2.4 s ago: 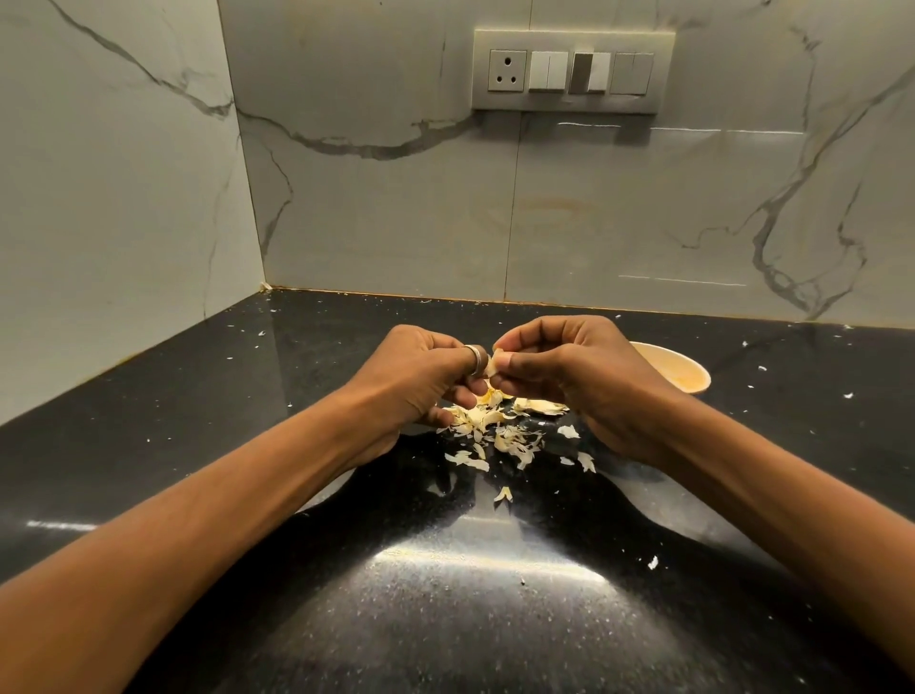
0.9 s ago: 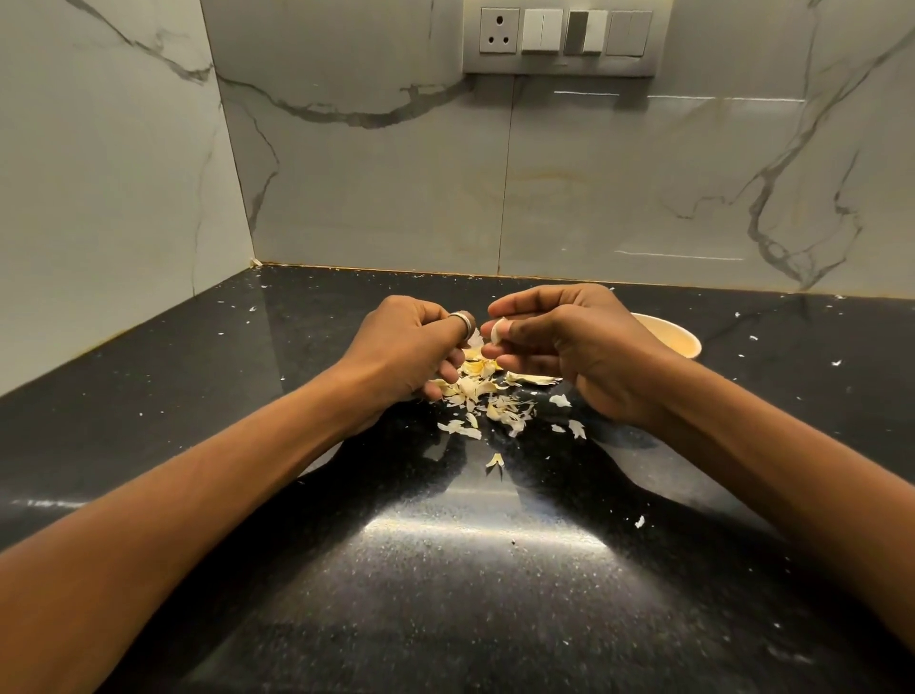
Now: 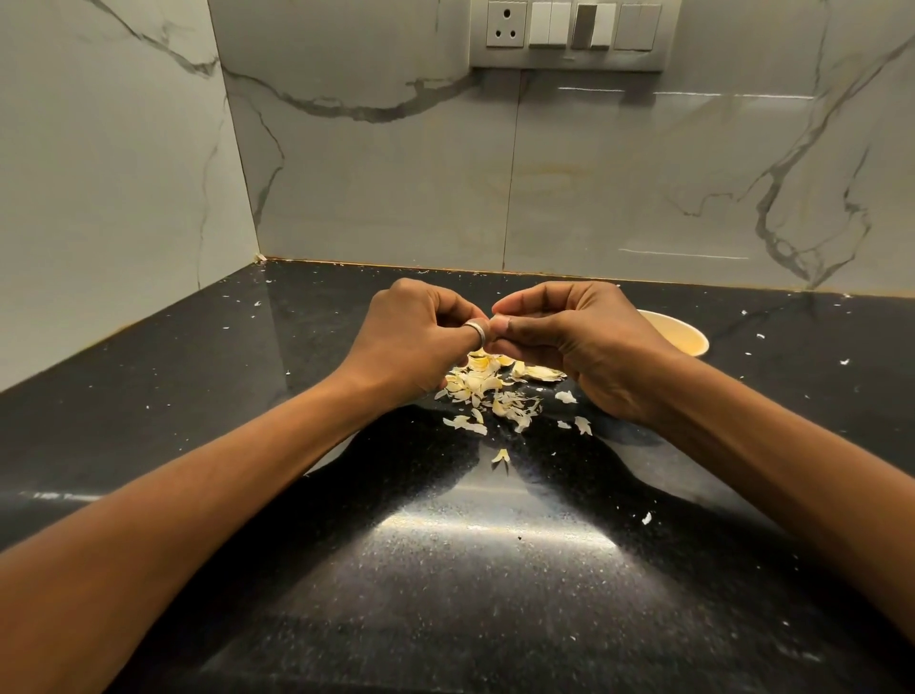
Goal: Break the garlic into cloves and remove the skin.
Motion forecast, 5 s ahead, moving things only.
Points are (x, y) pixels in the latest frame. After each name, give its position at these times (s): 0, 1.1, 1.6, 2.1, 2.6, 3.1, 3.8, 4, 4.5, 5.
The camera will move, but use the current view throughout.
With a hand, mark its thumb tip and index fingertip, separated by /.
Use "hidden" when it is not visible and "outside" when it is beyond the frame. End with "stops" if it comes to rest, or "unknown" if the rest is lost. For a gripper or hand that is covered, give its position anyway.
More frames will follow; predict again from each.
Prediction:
small garlic clove: (488, 329) (490, 325) (488, 328) (488, 329) (495, 324) (505, 317) (510, 313) (512, 309) hidden hidden
left hand: (499, 318)/(489, 328) (497, 323)/(496, 317) (490, 324)/(494, 322) (492, 323)/(487, 331) (480, 315)/(481, 326) (481, 310)/(465, 325) (505, 323)/(481, 342) (489, 342)/(491, 334) (492, 342)/(465, 340) (462, 346)/(486, 353)
right hand: (504, 333)/(496, 317) (499, 327)/(499, 316) (499, 334)/(498, 321) (498, 337)/(497, 320) (507, 328)/(498, 311) (512, 320)/(505, 306) (512, 310)/(509, 303) (512, 309)/(512, 302) (520, 300)/(516, 298) (601, 267)/(600, 254)

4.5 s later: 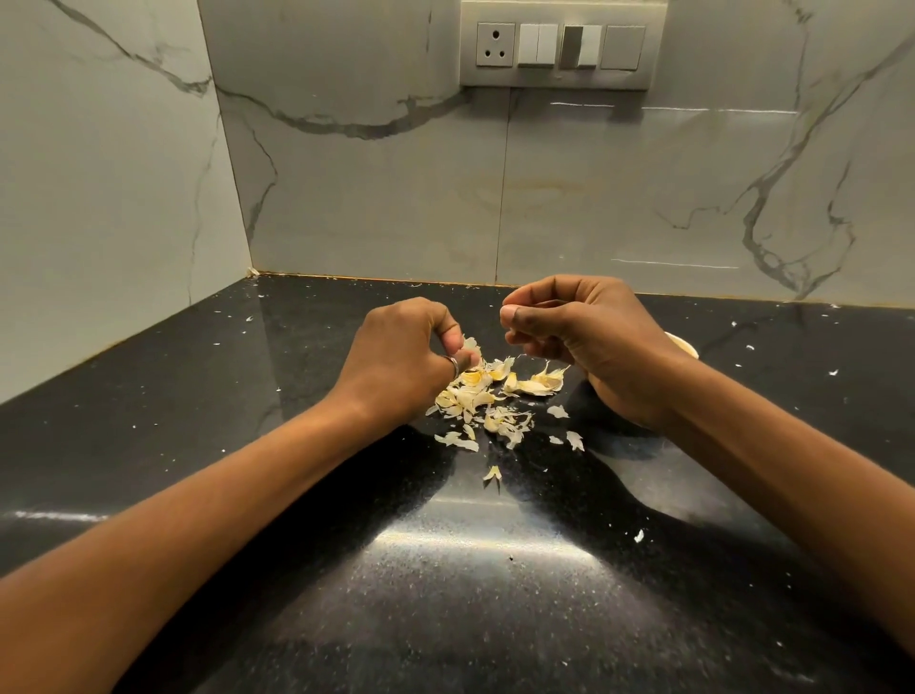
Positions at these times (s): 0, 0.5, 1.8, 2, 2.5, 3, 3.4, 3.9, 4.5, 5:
slender garlic clove: (510, 382) (510, 382) (501, 387) (510, 371) (494, 355) (492, 335) (490, 343) (485, 352) (483, 347) (481, 336)
left hand: (483, 357)/(456, 356) (453, 361)/(476, 368) (438, 354)/(456, 357) (459, 354)/(474, 349) (501, 364)/(501, 343) (485, 359)/(488, 329) (487, 339)/(491, 343) (480, 339)/(488, 341) (470, 338)/(476, 349) (463, 323)/(470, 344)
right hand: (509, 315)/(507, 313) (590, 281)/(588, 269) (504, 386)/(490, 382) (507, 369)/(492, 359) (499, 357)/(494, 349) (489, 343)/(487, 333) (481, 351)/(491, 346) (480, 355)/(477, 348) (483, 355)/(481, 342) (484, 351)/(482, 332)

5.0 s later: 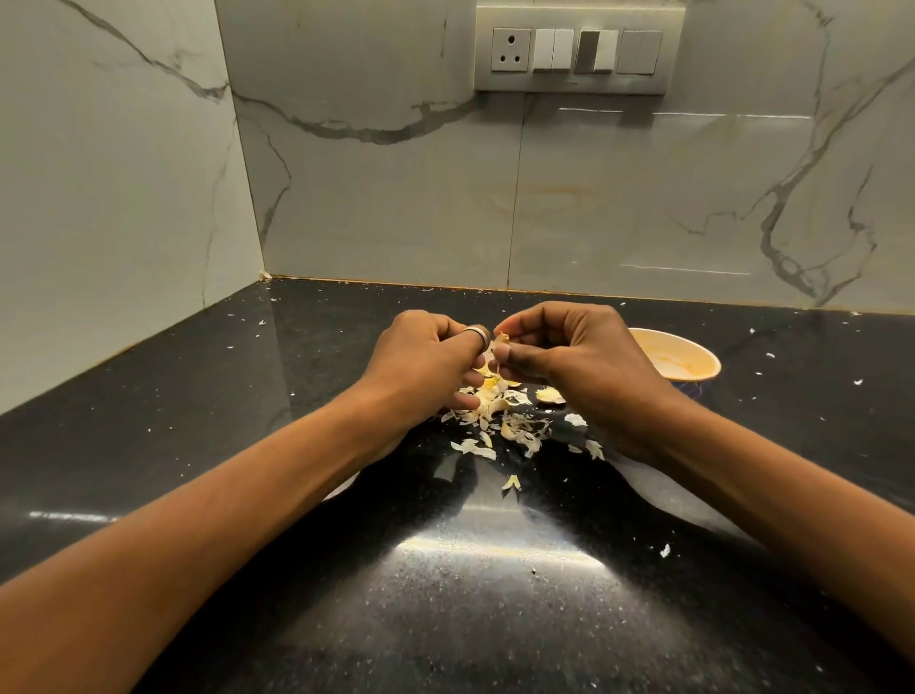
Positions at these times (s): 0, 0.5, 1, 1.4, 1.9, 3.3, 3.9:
slender garlic clove: (499, 342) (525, 309) (504, 343) (500, 352) (501, 350) (526, 314) (500, 341)
left hand: (480, 329)/(486, 350) (477, 328)/(479, 352) (496, 333)/(499, 335) (503, 341)/(501, 345) (494, 339)/(496, 351) (498, 339)/(477, 364) (501, 337)/(500, 336)
right hand: (502, 357)/(499, 338) (528, 323)/(525, 303) (514, 349)/(496, 335) (498, 362)/(489, 344) (500, 360)/(490, 347) (525, 325)/(523, 309) (512, 347)/(505, 339)

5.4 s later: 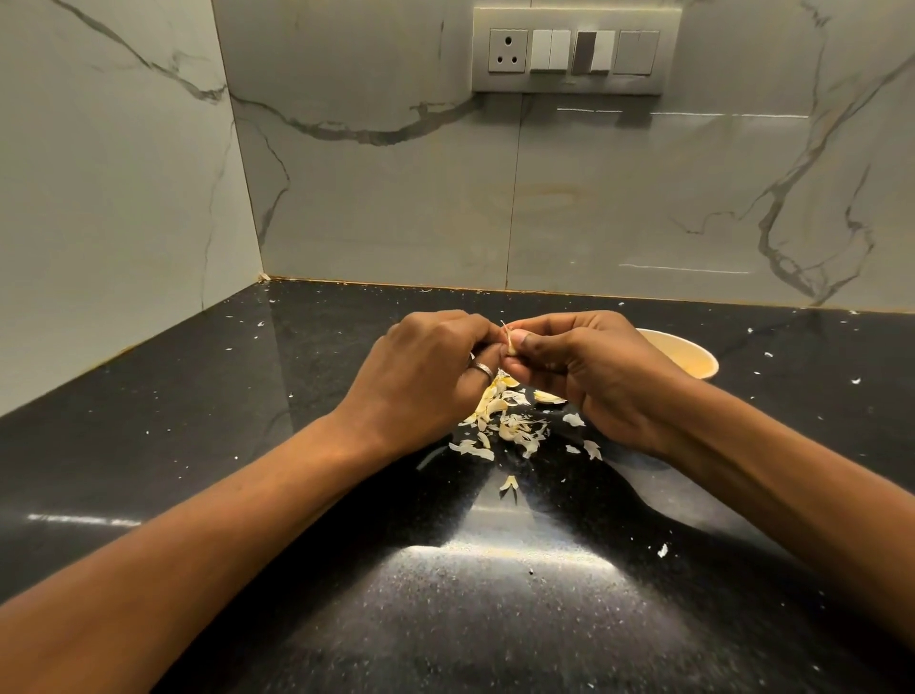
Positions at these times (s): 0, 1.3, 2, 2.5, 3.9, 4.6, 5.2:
slender garlic clove: (509, 343) (502, 348) (510, 345) (505, 342) (499, 352) (497, 357) (499, 365)
left hand: (505, 344)/(502, 341) (499, 347)/(495, 353) (483, 332)/(465, 347) (500, 346)/(504, 344) (486, 337)/(484, 329) (488, 344)/(491, 345) (482, 357)/(496, 363)
right hand: (514, 346)/(498, 342) (507, 348)/(491, 342) (521, 345)/(500, 342) (514, 349)/(505, 344) (512, 355)/(494, 353) (503, 368)/(495, 368) (500, 364)/(497, 366)

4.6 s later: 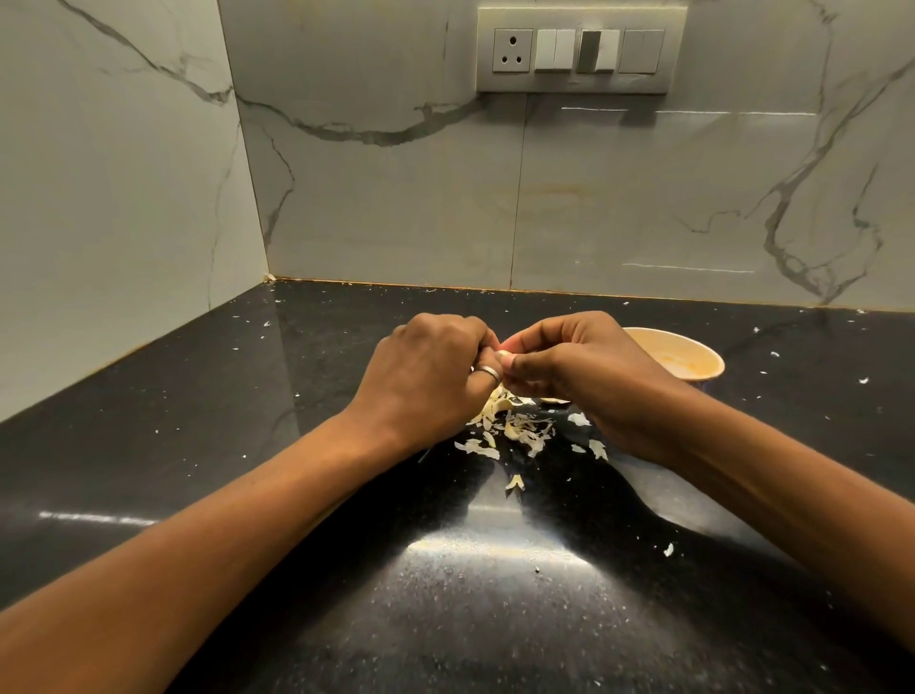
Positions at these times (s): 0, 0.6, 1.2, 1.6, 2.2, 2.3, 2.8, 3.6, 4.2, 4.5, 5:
slender garlic clove: (502, 356) (505, 365) (499, 359) (498, 348) (502, 342) (499, 342) (503, 343) (521, 331) (510, 339) stops
left hand: (493, 344)/(496, 344) (487, 357)/(501, 362) (492, 345)/(495, 342) (483, 351)/(498, 360) (489, 343)/(503, 354) (488, 344)/(502, 353) (488, 348)/(502, 359) (463, 338)/(469, 359) (503, 338)/(504, 340) (500, 338)/(500, 339) (505, 342)/(503, 346)
right hand: (508, 367)/(500, 367) (505, 364)/(502, 366) (500, 360)/(496, 359) (514, 345)/(499, 350) (518, 340)/(506, 339) (511, 343)/(501, 342) (515, 339)/(503, 342) (529, 328)/(513, 326) (524, 360)/(506, 330) (517, 362)/(502, 331) (518, 350)/(503, 329)

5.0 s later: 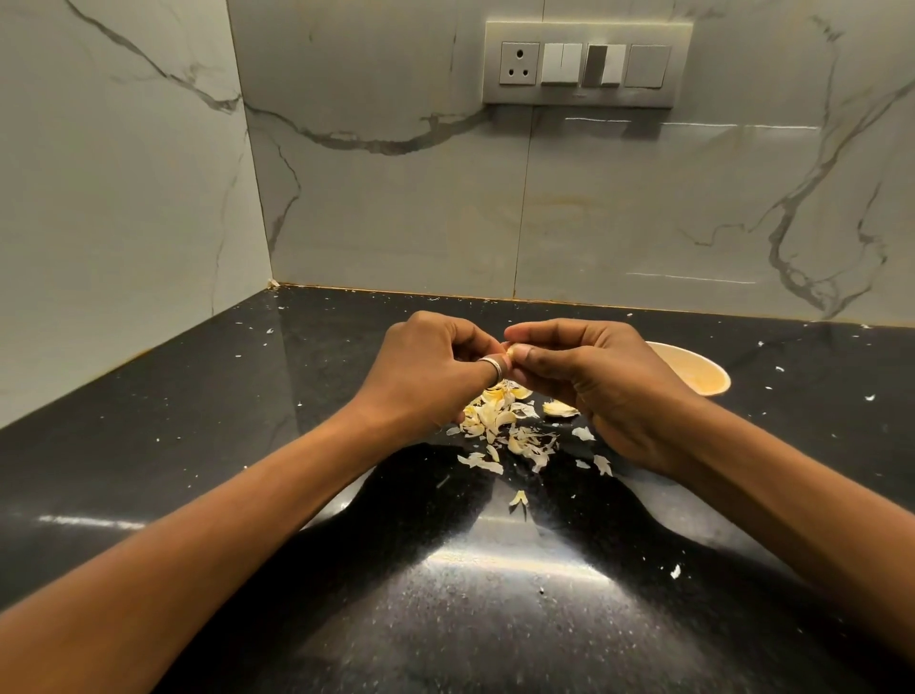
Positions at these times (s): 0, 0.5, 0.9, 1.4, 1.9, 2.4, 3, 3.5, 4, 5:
left hand: (510, 355)/(508, 359) (516, 358)/(515, 356) (515, 359)/(509, 364) (506, 357)/(503, 362) (510, 351)/(509, 357) (509, 349)/(504, 355) (479, 329)/(476, 338) (516, 353)/(513, 346) (510, 359)/(502, 362) (515, 365)/(518, 354)
right hand: (522, 363)/(507, 342) (524, 370)/(508, 345) (518, 364)/(508, 344) (517, 366)/(503, 346) (519, 358)/(503, 341) (525, 370)/(502, 344) (533, 363)/(509, 342) (523, 363)/(507, 346) (518, 378)/(500, 355) (525, 377)/(500, 363)

